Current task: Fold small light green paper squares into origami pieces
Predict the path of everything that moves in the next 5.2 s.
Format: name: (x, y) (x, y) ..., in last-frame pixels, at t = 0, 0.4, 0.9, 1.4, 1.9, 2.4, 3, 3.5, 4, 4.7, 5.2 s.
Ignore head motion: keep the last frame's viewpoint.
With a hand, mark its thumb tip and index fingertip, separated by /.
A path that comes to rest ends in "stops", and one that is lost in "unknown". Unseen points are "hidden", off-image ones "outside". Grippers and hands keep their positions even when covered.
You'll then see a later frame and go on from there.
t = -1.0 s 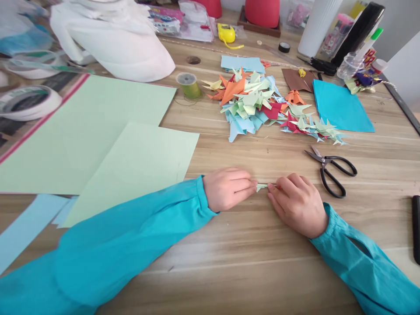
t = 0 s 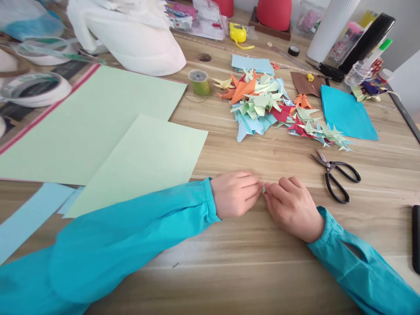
light green folded origami paper: (264, 189) (263, 188) (262, 186) (267, 193) (255, 213) (244, 212) (257, 231) (253, 229) (258, 230) (260, 227) (260, 224)
left hand: (260, 196)/(261, 196) (254, 193)/(262, 190) (261, 187)/(258, 184) (264, 193)/(263, 192) (264, 221)/(258, 217) (252, 218)/(255, 214) (260, 245)/(257, 235) (260, 239)/(260, 232) (260, 240)/(260, 235) (258, 229)/(258, 228) (255, 227)/(256, 224)
right hand: (267, 194)/(269, 198) (267, 194)/(271, 201) (267, 194)/(270, 197) (264, 199)/(271, 188) (262, 225)/(260, 212) (254, 219)/(252, 214) (254, 238)/(253, 231) (257, 238)/(254, 233) (258, 237)/(256, 230) (259, 236)/(258, 233) (261, 230)/(253, 225)

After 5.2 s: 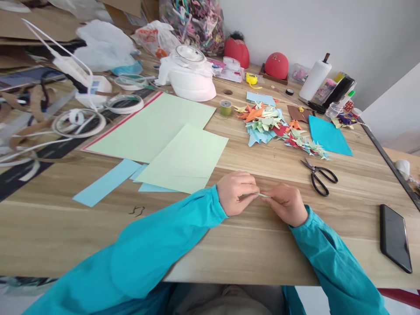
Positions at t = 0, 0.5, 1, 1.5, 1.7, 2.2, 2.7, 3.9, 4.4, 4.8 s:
right hand: (263, 198)/(257, 197) (261, 202)/(260, 204) (262, 202)/(262, 206) (264, 199)/(261, 200) (264, 200)/(263, 203) (264, 199)/(262, 200) (262, 199)/(262, 199) (267, 195)/(265, 198) (266, 200)/(263, 208) (267, 198)/(264, 200)

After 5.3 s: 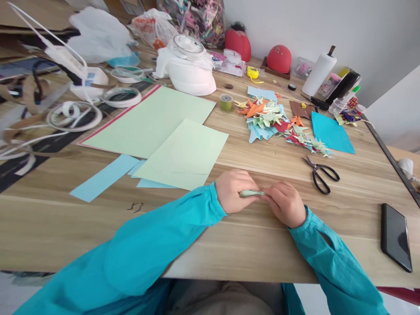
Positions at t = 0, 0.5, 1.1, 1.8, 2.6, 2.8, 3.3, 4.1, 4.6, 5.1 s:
light green folded origami paper: (253, 193) (255, 194) (263, 197) (259, 191) (262, 191) (262, 191) (256, 191) (257, 199) (257, 195) (259, 191)
left hand: (263, 196)/(262, 194) (264, 196)/(264, 197) (264, 197)/(264, 200) (264, 195)/(261, 194) (260, 191)/(259, 191) (261, 192)/(258, 193) (266, 199)/(265, 194) (265, 198)/(263, 201) (268, 184)/(260, 197) (265, 177)/(259, 183)
right hand: (263, 196)/(262, 197) (264, 197)/(261, 197) (266, 200)/(263, 202) (268, 198)/(264, 200) (270, 196)/(266, 199) (270, 196)/(266, 199) (268, 198)/(263, 203) (265, 200)/(263, 210) (267, 195)/(267, 202) (270, 194)/(270, 198)

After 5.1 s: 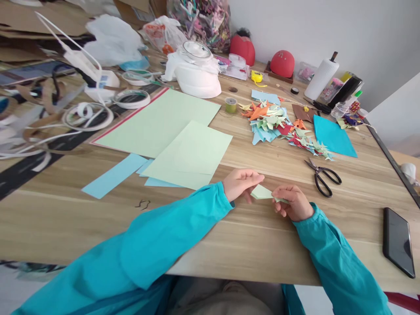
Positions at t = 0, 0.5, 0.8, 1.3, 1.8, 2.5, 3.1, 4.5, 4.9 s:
left hand: (268, 179)/(262, 184) (271, 192)/(266, 187) (272, 199)/(268, 187) (274, 198)/(268, 190) (271, 197)/(270, 188) (270, 197)/(268, 196) (266, 179)/(271, 189) (269, 195)/(272, 194) (267, 197)/(269, 201)
right hand: (273, 195)/(272, 200) (271, 194)/(272, 201) (270, 195)/(272, 202) (270, 195)/(273, 203) (271, 195)/(273, 203) (271, 199)/(265, 206) (275, 196)/(268, 201) (270, 196)/(268, 198) (271, 199)/(268, 202)

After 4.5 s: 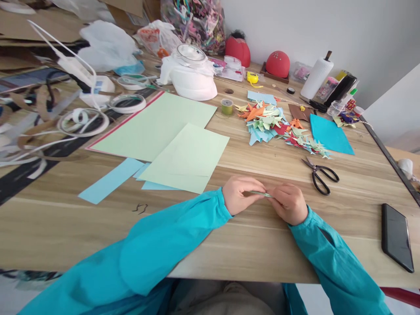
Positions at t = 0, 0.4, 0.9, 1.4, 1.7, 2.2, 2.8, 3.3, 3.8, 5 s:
light green folded origami paper: (261, 194) (266, 197) (270, 196) (268, 194) (264, 193) (262, 197) (262, 197) (256, 190) (259, 191) (268, 181)
left hand: (266, 195)/(269, 194) (264, 197)/(266, 200) (266, 196)/(268, 197) (266, 195)/(267, 196) (265, 195)/(266, 194) (264, 197)/(264, 199) (265, 197)/(264, 199) (264, 194)/(267, 187) stops
right hand: (268, 196)/(265, 198) (268, 199)/(266, 202) (265, 197)/(267, 198) (266, 199)/(270, 206) (267, 199)/(271, 210) (263, 203)/(260, 203) (263, 202)/(264, 206) (270, 194)/(270, 204) (268, 192)/(264, 181) (269, 190)/(268, 179)

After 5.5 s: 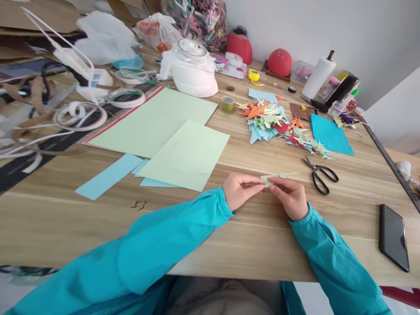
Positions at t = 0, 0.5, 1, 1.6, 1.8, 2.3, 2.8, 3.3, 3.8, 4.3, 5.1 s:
left hand: (268, 188)/(268, 183) (267, 188)/(266, 186) (266, 187)/(266, 185) (267, 185)/(266, 183) (266, 185)/(265, 184) (265, 186)/(263, 187) (265, 186)/(260, 187) (262, 183)/(256, 181) stops

